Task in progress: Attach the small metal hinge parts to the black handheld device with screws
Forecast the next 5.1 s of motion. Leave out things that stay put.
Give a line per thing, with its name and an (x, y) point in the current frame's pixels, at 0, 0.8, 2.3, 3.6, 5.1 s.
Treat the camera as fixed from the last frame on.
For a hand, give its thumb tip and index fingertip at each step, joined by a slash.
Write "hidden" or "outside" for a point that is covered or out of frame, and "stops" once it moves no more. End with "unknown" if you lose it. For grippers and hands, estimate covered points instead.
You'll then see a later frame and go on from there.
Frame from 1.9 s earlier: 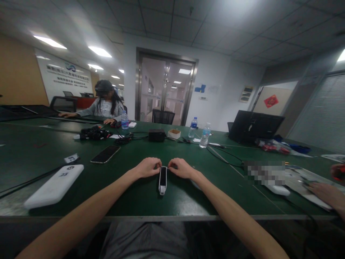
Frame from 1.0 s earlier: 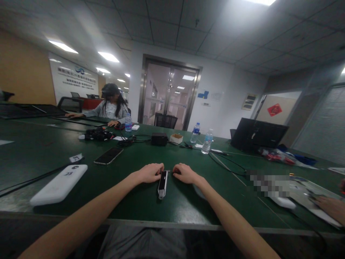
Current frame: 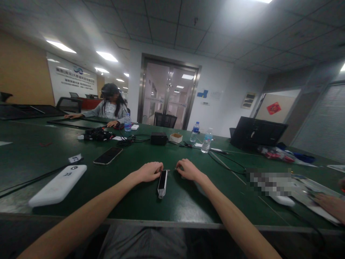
right hand: (178, 170)/(178, 168) (187, 168)/(184, 167) (186, 171)/(184, 171) (184, 168)/(182, 166) (175, 174)/(173, 175)

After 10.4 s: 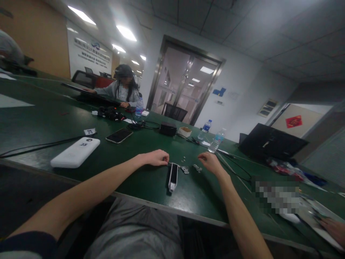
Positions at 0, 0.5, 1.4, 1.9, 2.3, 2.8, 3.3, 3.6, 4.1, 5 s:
left hand: (167, 164)/(167, 164) (168, 161)/(167, 161) (169, 162)/(168, 161) (168, 161)/(167, 160) (172, 165)/(169, 163) (170, 163)/(168, 160) (174, 158)/(173, 158) (174, 160)/(173, 158) (168, 160)/(168, 159) (168, 166)/(169, 162)
right hand: (200, 159)/(198, 158) (206, 167)/(203, 166) (179, 165)/(177, 166) (178, 165)/(177, 166) (184, 158)/(182, 159) (186, 159)/(185, 161) (177, 156)/(174, 156) (175, 158)/(174, 157) (179, 159)/(176, 157) (183, 163)/(182, 163)

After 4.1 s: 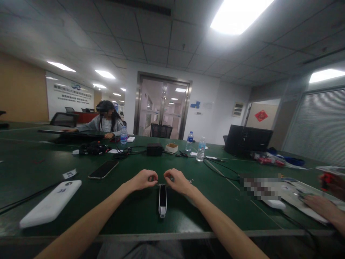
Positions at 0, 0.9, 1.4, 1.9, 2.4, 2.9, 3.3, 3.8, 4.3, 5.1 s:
right hand: (167, 179)/(164, 178) (172, 182)/(171, 182) (196, 180)/(193, 179) (194, 181)/(193, 181) (164, 181)/(164, 181) (164, 182)/(162, 181) (173, 183)/(172, 183) (171, 187)/(169, 188) (191, 172)/(190, 172) (193, 183)/(191, 183)

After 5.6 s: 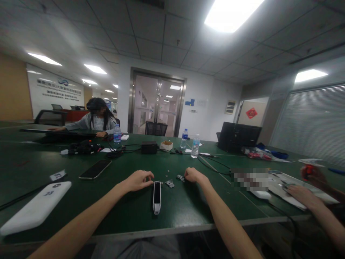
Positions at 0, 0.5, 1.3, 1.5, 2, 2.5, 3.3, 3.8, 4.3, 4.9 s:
tiny metal fastener: (184, 176) (170, 171) (159, 176) (159, 176) (158, 176) (167, 176) (164, 183) hidden hidden hidden
left hand: (152, 182)/(154, 179) (154, 182)/(156, 177) (158, 180)/(158, 179) (156, 181)/(158, 179) (157, 181)/(159, 179) (147, 180)/(149, 179) (152, 185)/(152, 184) (145, 171)/(146, 171) (139, 173)/(142, 169) (138, 175)/(139, 175)
right hand: (188, 179)/(185, 180) (172, 172)/(170, 167) (158, 179)/(161, 176) (158, 179)/(160, 176) (158, 179)/(160, 176) (169, 176)/(168, 177) (166, 185)/(164, 186) (165, 183)/(165, 184) stops

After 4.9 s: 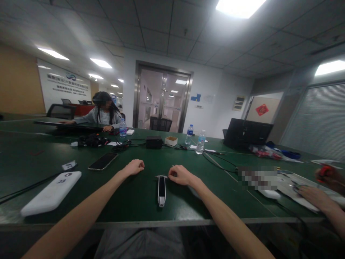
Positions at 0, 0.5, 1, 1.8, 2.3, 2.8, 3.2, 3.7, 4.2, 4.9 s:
left hand: (143, 168)/(144, 168) (147, 175)/(145, 175) (148, 176)/(147, 176) (157, 178)/(156, 175) (157, 177)/(156, 174) (157, 177)/(156, 174) (158, 179)/(157, 175) stops

